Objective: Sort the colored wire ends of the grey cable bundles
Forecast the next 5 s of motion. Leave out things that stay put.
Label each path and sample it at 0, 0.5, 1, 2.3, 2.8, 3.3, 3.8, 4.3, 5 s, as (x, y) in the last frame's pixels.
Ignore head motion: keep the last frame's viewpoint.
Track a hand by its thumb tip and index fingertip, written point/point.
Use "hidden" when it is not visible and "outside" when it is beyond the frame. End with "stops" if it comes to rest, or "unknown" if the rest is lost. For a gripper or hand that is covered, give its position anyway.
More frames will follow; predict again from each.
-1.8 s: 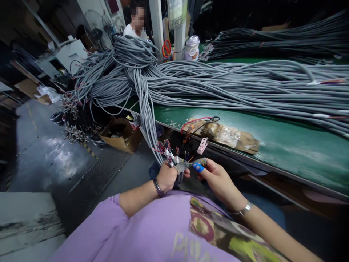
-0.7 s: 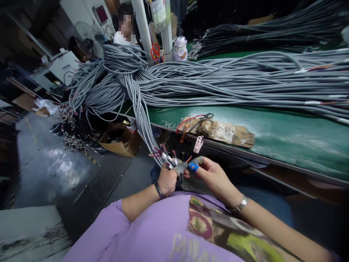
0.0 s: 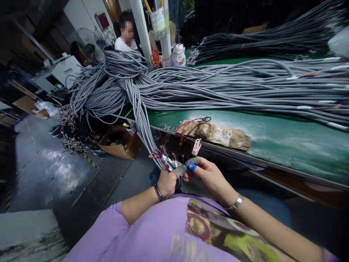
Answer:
grey cable bundle with colored wire ends: (170, 164) (169, 164) (170, 164) (170, 164) (169, 162) (177, 161) (182, 164) (178, 164) (177, 151)
left hand: (188, 166)/(185, 171) (186, 166)/(184, 171) (187, 169)/(184, 172) (187, 166)/(184, 171) (186, 164)/(183, 168) (198, 170)/(191, 175) (201, 178)/(192, 181) (197, 174)/(189, 179) (195, 162)/(192, 166)
right hand: (187, 164)/(190, 166) (189, 165)/(191, 168) (191, 161)/(192, 165) (187, 164)/(188, 166) (199, 157)/(201, 162) (196, 160)/(195, 165) (196, 171)/(196, 171) (193, 163)/(193, 168) (204, 140)/(197, 152)

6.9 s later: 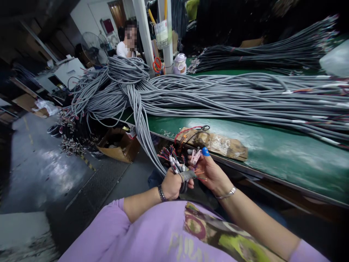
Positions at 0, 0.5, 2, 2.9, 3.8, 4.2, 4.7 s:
grey cable bundle with colored wire ends: (176, 164) (173, 166) (172, 164) (170, 164) (169, 165) (172, 163) (171, 164)
left hand: (195, 170)/(191, 175) (194, 171)/(189, 176) (193, 167)/(189, 173) (190, 168)/(187, 173) (189, 167)/(186, 171) (191, 164)/(188, 169) (190, 166)/(187, 171)

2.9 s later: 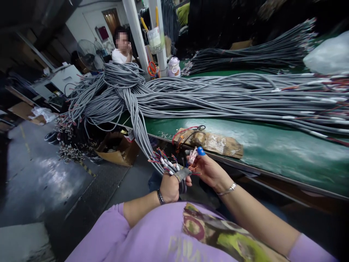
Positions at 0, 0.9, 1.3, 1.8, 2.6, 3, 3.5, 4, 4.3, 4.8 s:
grey cable bundle with colored wire ends: (168, 165) (167, 166) (170, 164) (170, 165) (175, 171) (170, 165) (171, 164) (178, 171) (172, 169) (178, 173)
left hand: (188, 168)/(186, 173) (187, 167)/(185, 171) (189, 164)/(186, 169) (188, 166)/(186, 172) (193, 180)/(190, 186) (189, 165)/(189, 169) (191, 166)/(190, 172) (197, 180)/(193, 186) (190, 173)/(189, 180) (197, 183)/(193, 187)
right hand: (196, 148)/(191, 154) (196, 149)/(191, 154) (200, 150)/(189, 157) (200, 149)/(190, 156) (192, 173)/(192, 176) (197, 147)/(189, 155) (199, 148)/(190, 157) (186, 172)/(189, 176) (194, 166)/(194, 173) (185, 174)/(190, 177)

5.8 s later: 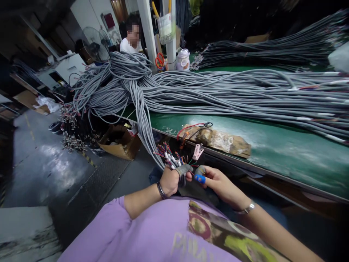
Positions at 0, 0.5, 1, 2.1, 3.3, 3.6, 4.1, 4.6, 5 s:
grey cable bundle with colored wire ends: (171, 160) (175, 158) (179, 156) (177, 158) (175, 160) (175, 160) (174, 164) (177, 166) (178, 167)
left hand: (190, 164)/(190, 169) (197, 167)/(195, 172) (200, 166)/(196, 172) (197, 165)/(195, 172) (197, 162)/(194, 170) (196, 164)/(194, 171) (194, 168)/(191, 177) (197, 174)/(193, 183) (197, 172)/(192, 179)
right hand: (196, 175)/(200, 179) (200, 149)/(196, 159) (203, 145)/(195, 153) (202, 145)/(196, 152) (203, 145)/(194, 150) (205, 145)/(196, 152) (199, 166)/(196, 168) (197, 169)/(195, 169) (191, 169)/(195, 172)

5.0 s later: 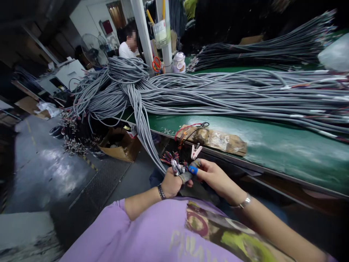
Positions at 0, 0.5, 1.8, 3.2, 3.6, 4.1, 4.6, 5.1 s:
left hand: (195, 172)/(191, 178) (191, 166)/(189, 174) (193, 165)/(192, 173) (190, 165)/(189, 171) (199, 175)/(194, 182) (190, 164)/(189, 170) (192, 177)/(194, 176) (193, 165)/(194, 164)
right hand: (188, 169)/(193, 172) (193, 166)/(196, 169) (203, 143)/(192, 152) (203, 152)/(193, 159) (190, 167)/(191, 173) (191, 169)/(195, 173) (195, 159)/(197, 164) (199, 145)/(193, 153)

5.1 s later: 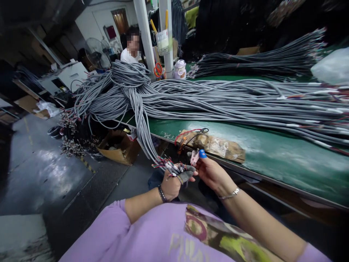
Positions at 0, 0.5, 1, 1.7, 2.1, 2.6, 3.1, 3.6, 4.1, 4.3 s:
grey cable bundle with colored wire ends: (172, 168) (171, 170) (171, 168) (175, 175) (180, 177) (169, 168) (172, 171) (169, 170) (172, 171) (175, 173)
left hand: (193, 171)/(193, 170) (191, 173)/(191, 173) (191, 175)/(190, 177) (194, 183)/(193, 189) (201, 190)/(192, 191) (186, 172)/(185, 177) (191, 179)/(186, 183) (187, 174)/(186, 182) (188, 176)/(186, 184) (194, 181)/(189, 188)
right hand: (199, 150)/(192, 158) (203, 154)/(198, 163) (199, 174)/(198, 173) (188, 179)/(193, 181) (190, 178)/(195, 180) (190, 179)/(192, 180) (186, 178)/(189, 179) (189, 173)/(193, 178) (189, 177)/(187, 176) (188, 179)/(191, 181)

